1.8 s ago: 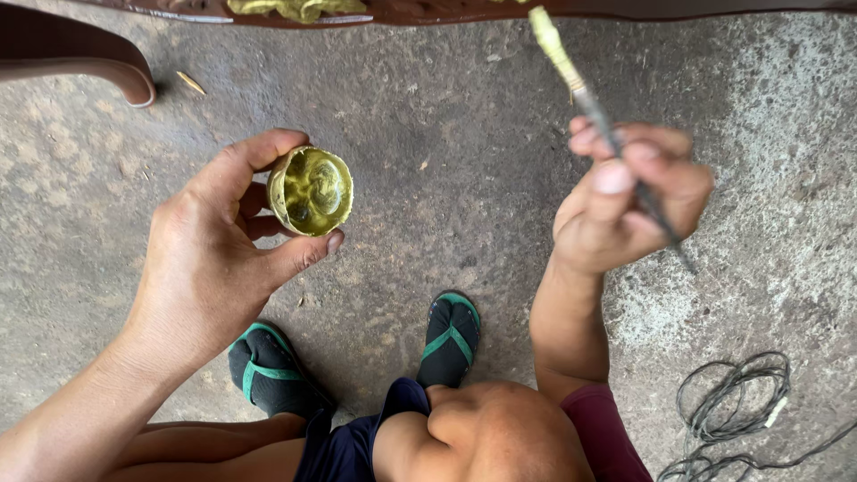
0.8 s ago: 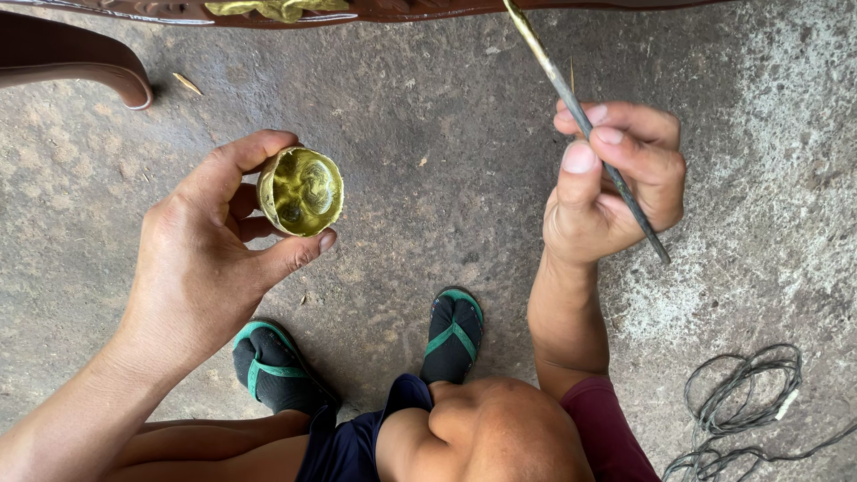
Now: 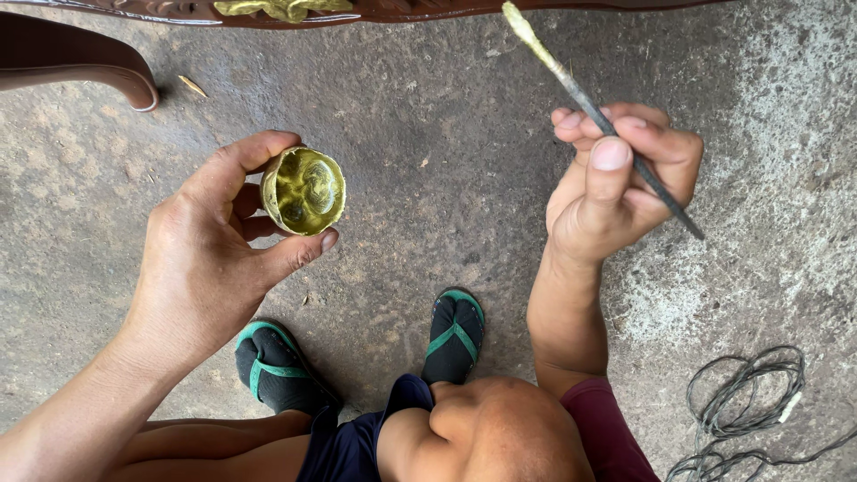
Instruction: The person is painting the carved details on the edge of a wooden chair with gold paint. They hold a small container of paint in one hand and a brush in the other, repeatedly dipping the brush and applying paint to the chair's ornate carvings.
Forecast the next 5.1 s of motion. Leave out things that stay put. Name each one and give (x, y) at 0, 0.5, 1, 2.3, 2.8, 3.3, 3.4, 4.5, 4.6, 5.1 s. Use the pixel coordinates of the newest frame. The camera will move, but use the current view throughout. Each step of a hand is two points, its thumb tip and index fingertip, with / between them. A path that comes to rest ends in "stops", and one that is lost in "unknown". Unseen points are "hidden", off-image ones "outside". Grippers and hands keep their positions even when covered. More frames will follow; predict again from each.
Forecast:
small cup of gold paint: (304, 191) (366, 207) (609, 278) (608, 322) (660, 293) (699, 318) (694, 317) (640, 258) (644, 259) (640, 265)
thin gray-handled paintbrush: (601, 122) (689, 183) outside outside outside outside outside outside (856, 364) outside
left hand: (326, 239)/(292, 146) (379, 254)/(357, 158) (593, 310)/(635, 244) (612, 377)/(612, 279) (650, 344)/(683, 255) (675, 351)/(728, 278) (675, 349)/(730, 276) (627, 298)/(655, 215) (628, 301)/(656, 218) (624, 304)/(650, 223)
right hand: (613, 142)/(632, 129) (712, 197)/(707, 190) outside outside unknown

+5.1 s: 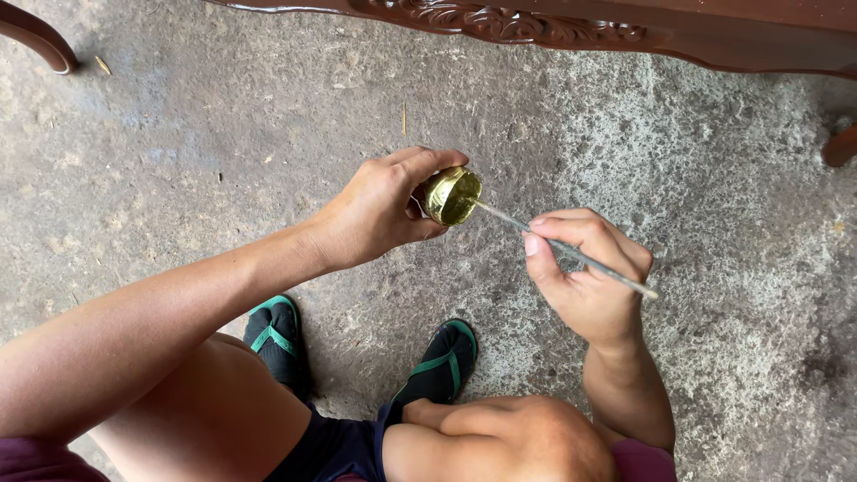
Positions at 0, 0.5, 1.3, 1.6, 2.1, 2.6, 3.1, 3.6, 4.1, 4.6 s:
small cup of gold paint: (453, 195) (474, 176) (412, 158) (408, 187) (416, 145) (407, 147) (406, 148) (407, 148) (405, 144) (402, 143)
thin gray-handled paintbrush: (564, 248) (635, 193) (587, 168) (553, 157) (551, 140) (553, 135) (549, 133) (547, 136) (544, 133) (548, 167)
left hand: (442, 231)/(459, 161) (460, 215)/(479, 141) (434, 216)/(413, 116) (430, 229)/(398, 143) (430, 183)/(409, 107) (422, 186)/(400, 109) (421, 186)/(401, 112) (422, 186)/(402, 111) (421, 185)/(400, 110) (418, 179)/(399, 104)
right hand: (527, 225)/(540, 218) (645, 178)/(639, 180) (607, 186)/(613, 182) (550, 155)/(560, 160) (541, 148)/(553, 151) (542, 142)/(558, 145) (539, 140)/(552, 142) (535, 145)/(552, 146) (531, 140)/(549, 143) (539, 176)/(557, 177)

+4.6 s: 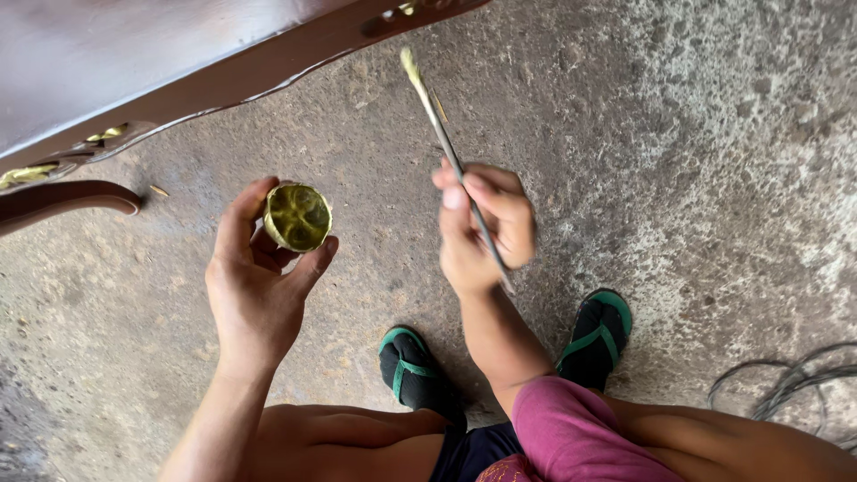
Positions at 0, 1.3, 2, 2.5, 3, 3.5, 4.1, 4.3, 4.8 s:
small cup of gold paint: (297, 217) (315, 203) (301, 206) stops
thin gray-handled paintbrush: (458, 170) (470, 206) (467, 125) (462, 113) (448, 117) (456, 117) (455, 119) (460, 119) (448, 127)
right hand: (453, 183)/(472, 178) (472, 202)/(484, 200) (462, 133)/(477, 135) (456, 114)/(468, 116) (446, 118)/(459, 117) (445, 117)/(458, 117) (449, 117)/(462, 118) (449, 120)/(463, 124) (440, 122)/(452, 125)

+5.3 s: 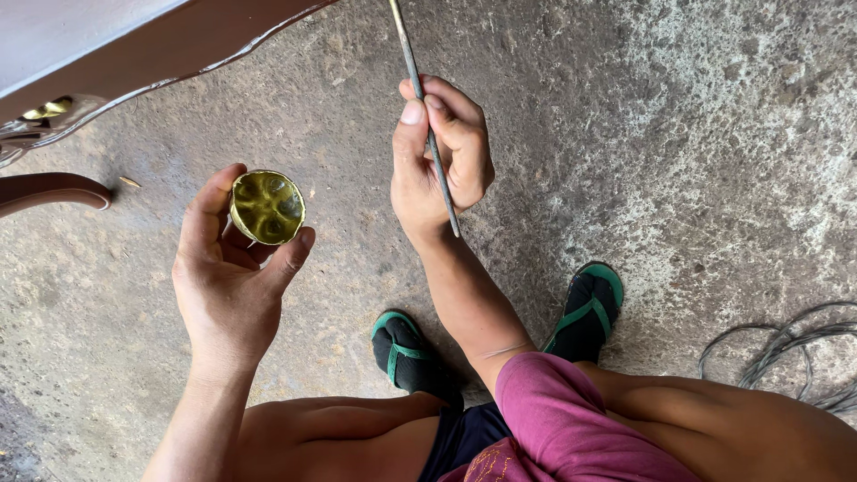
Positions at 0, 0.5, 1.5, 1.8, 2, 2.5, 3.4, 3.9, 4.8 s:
small cup of gold paint: (266, 206) (276, 204) (295, 199) (297, 198) (300, 200) (289, 198) (268, 199) stops
thin gray-handled paintbrush: (423, 110) (424, 113) (416, 250) (406, 239) (409, 230) (441, 169) (458, 42) (461, 47) (451, 45)
right hand: (413, 108)/(429, 108) (412, 106)/(427, 109) (379, 234)/(386, 225) (363, 223)/(369, 215) (370, 217)/(374, 207) (453, 158)/(450, 159) (471, 47)/(478, 47) (460, 39)/(470, 45) (461, 37)/(459, 54)

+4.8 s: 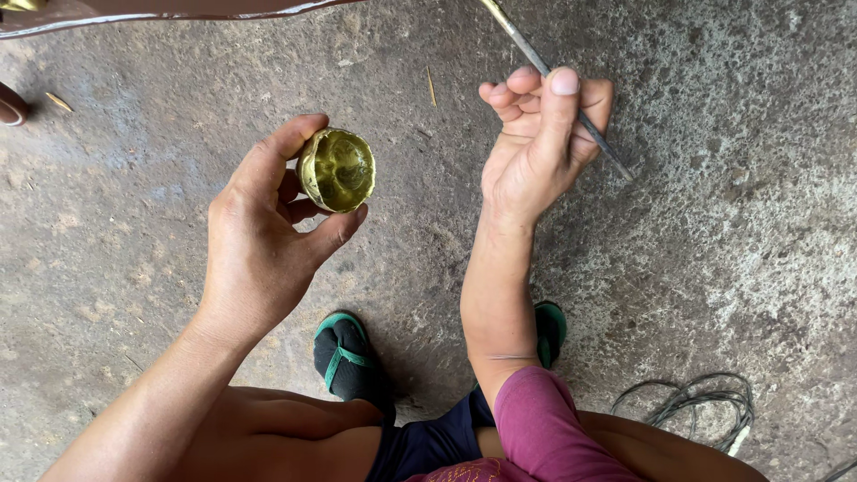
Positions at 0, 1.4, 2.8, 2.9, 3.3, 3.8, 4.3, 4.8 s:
thin gray-handled paintbrush: (554, 82) (549, 119) (556, 94) (554, 97) (546, 95) (540, 114) (548, 103) (540, 92)
right hand: (571, 79)/(555, 91) (540, 112)/(553, 110) (542, 84)/(552, 83) (541, 84)/(551, 85) (539, 87)/(549, 88) (538, 99)/(539, 109) (545, 96)/(548, 102) (534, 87)/(543, 88)

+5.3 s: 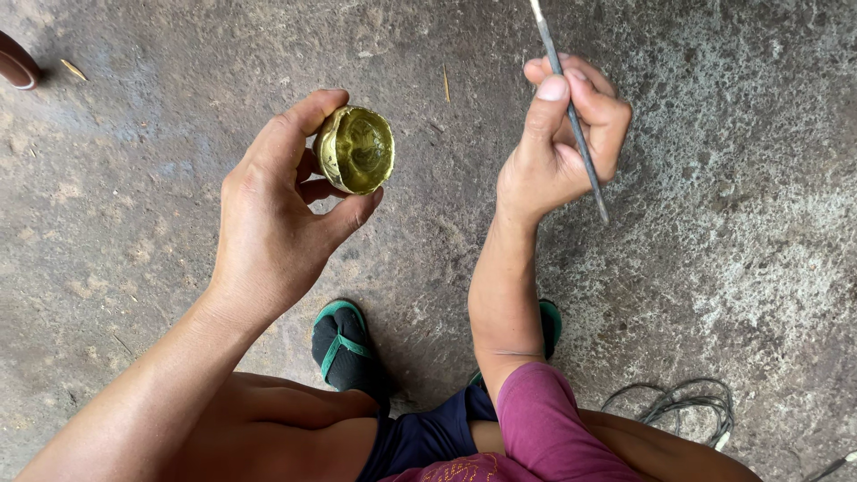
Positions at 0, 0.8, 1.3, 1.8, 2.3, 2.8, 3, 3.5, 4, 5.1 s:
thin gray-handled paintbrush: (564, 91) (557, 97) (557, 100) (546, 94) (557, 111) (559, 105) (566, 106) (583, 91) (603, 90) (556, 102)
right hand: (558, 82)/(566, 84) (547, 86)/(559, 88) (543, 87)/(560, 85) (535, 85)/(552, 82) (543, 94)/(557, 93) (543, 89)/(560, 85) (547, 87)/(562, 84) (579, 86)/(583, 89) (587, 65)/(593, 69) (553, 93)/(557, 103)

